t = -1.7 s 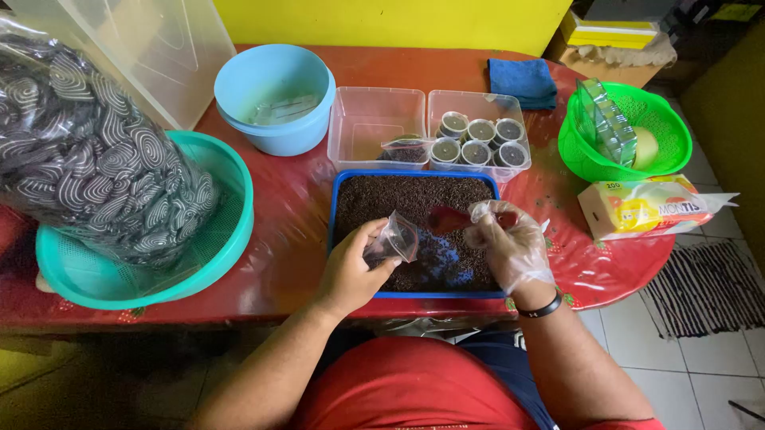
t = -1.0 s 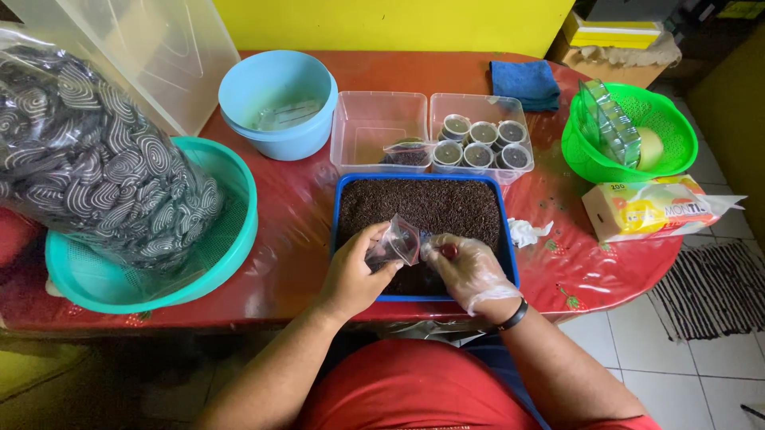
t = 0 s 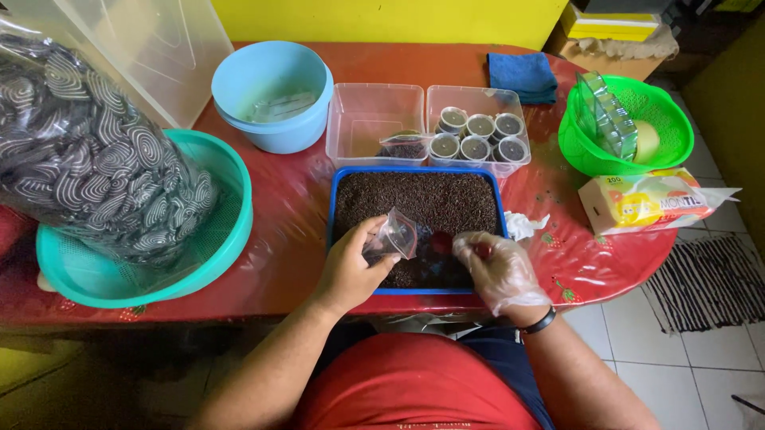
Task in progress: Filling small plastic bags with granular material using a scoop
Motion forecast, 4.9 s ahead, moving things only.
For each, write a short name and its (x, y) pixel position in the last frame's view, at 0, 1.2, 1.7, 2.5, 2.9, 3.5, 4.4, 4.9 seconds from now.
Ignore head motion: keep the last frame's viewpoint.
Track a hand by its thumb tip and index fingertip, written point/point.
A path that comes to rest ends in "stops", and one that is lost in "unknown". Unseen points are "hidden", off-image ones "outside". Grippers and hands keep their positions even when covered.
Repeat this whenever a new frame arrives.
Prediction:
dark red plastic scoop: (454, 245) (442, 251) (456, 230) (452, 260) (463, 247) (459, 258) (443, 257) (454, 241)
right hand: (456, 244)/(453, 246) (446, 258)/(441, 252) (451, 239)/(446, 238) (455, 269)/(457, 263) (468, 256)/(468, 252) (465, 270)/(463, 270) (447, 266)/(450, 263) (473, 232)/(471, 231)

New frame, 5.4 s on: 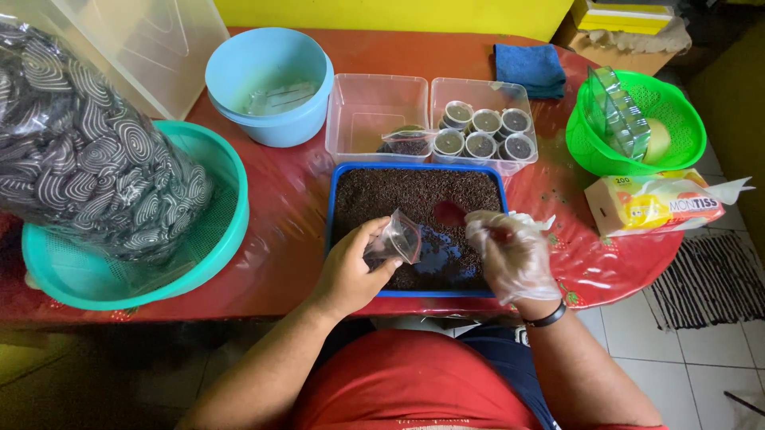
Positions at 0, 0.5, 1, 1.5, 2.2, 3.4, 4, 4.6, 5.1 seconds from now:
dark red plastic scoop: (460, 219) (437, 263) (462, 217) (475, 257) (456, 258) (442, 261) (462, 220) (442, 254) (462, 216)
right hand: (471, 222)/(475, 215) (433, 270)/(429, 263) (483, 219)/(480, 215) (486, 267)/(490, 260) (463, 252)/(462, 248) (448, 255)/(446, 250) (477, 226)/(477, 223) (449, 249)/(448, 245) (480, 227)/(483, 222)

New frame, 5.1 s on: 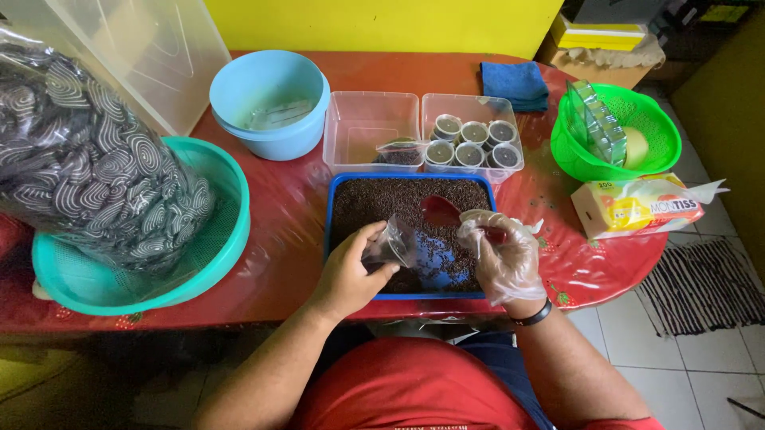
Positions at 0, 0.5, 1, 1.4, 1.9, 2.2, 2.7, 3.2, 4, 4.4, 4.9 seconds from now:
small clear plastic bag: (391, 245) (382, 240) (376, 237) (384, 242) (387, 244) (389, 241) (393, 241) (391, 240) (382, 235) stops
dark red plastic scoop: (452, 217) (446, 234) (427, 237) (421, 258) (451, 222) (432, 225) (450, 253) (443, 246) (436, 232) (429, 232) (454, 234)
left hand: (395, 267)/(384, 223) (391, 252)/(376, 213) (384, 252)/(371, 215) (392, 258)/(379, 218) (400, 263)/(385, 217) (402, 261)/(385, 217) (398, 261)/(385, 216) (397, 261)/(383, 218) (385, 252)/(372, 214) stops
right hand: (470, 227)/(472, 223) (457, 236)/(454, 232) (437, 247)/(431, 239) (432, 263)/(422, 257) (476, 222)/(473, 215) (452, 242)/(449, 236) (463, 267)/(459, 265) (456, 265)/(450, 260) (449, 230)/(447, 228) (433, 228)/(430, 225) (475, 246)/(472, 237)

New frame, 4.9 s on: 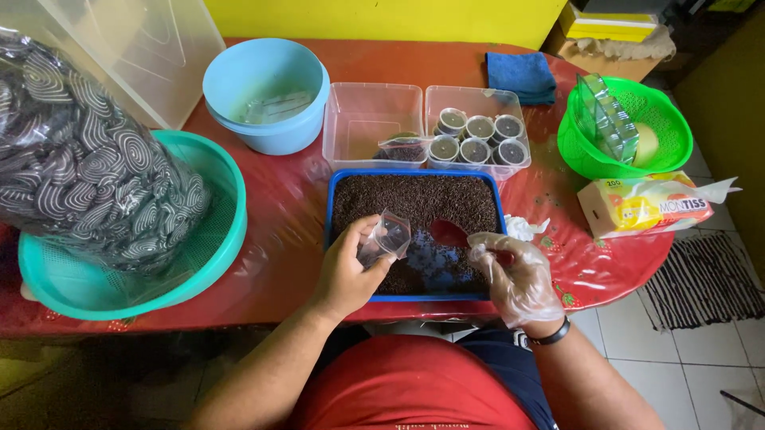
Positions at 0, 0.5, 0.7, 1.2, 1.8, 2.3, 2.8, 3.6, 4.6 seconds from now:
dark red plastic scoop: (460, 239) (455, 253) (464, 249) (454, 254) (452, 253) (449, 246) (432, 228) (445, 222) (439, 225)
right hand: (482, 251)/(479, 243) (471, 263)/(468, 262) (484, 258)/(481, 257) (461, 269)/(461, 269) (462, 271)/(461, 269) (459, 243)/(453, 245) (436, 224)/(433, 222) (461, 207)/(454, 210) (468, 239)/(459, 239)

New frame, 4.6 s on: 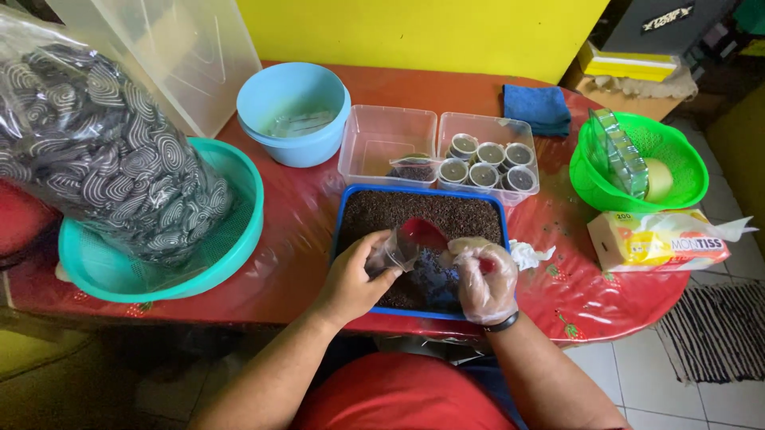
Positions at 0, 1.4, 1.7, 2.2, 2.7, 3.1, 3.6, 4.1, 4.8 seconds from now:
dark red plastic scoop: (436, 240) (426, 273) (451, 242) (443, 234) (425, 275) (438, 260) (431, 228) (424, 268) (443, 225)
right hand: (462, 255)/(455, 256) (435, 255)/(426, 263) (473, 222)/(466, 226) (481, 222)/(466, 227) (431, 251)/(426, 270) (451, 234)/(446, 242) (468, 230)/(461, 226) (432, 253)/(423, 258) (485, 220)/(468, 223)

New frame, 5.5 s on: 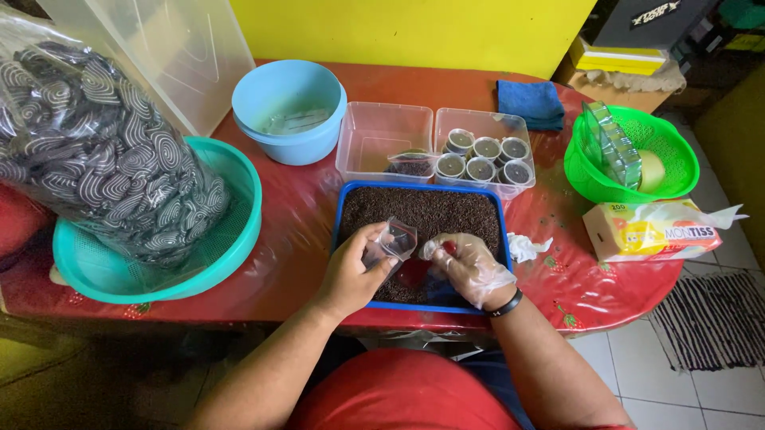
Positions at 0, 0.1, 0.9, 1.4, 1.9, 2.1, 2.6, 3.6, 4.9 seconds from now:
dark red plastic scoop: (423, 266) (421, 269) (442, 218) (436, 248) (440, 234) (444, 218) (445, 231) (438, 218) (440, 221)
left hand: (392, 259)/(386, 227) (392, 259)/(385, 227) (396, 262)/(390, 229) (379, 250)/(371, 222) (391, 260)/(386, 227) (392, 259)/(389, 227) (389, 256)/(385, 226) (393, 257)/(389, 226) (400, 266)/(390, 230)
right hand: (432, 249)/(427, 261) (429, 252)/(424, 263) (489, 221)/(466, 220) (446, 227)/(445, 236) (451, 217)/(447, 224) (474, 207)/(466, 215) (468, 207)/(467, 216) (480, 231)/(466, 224) (460, 217)/(456, 213)

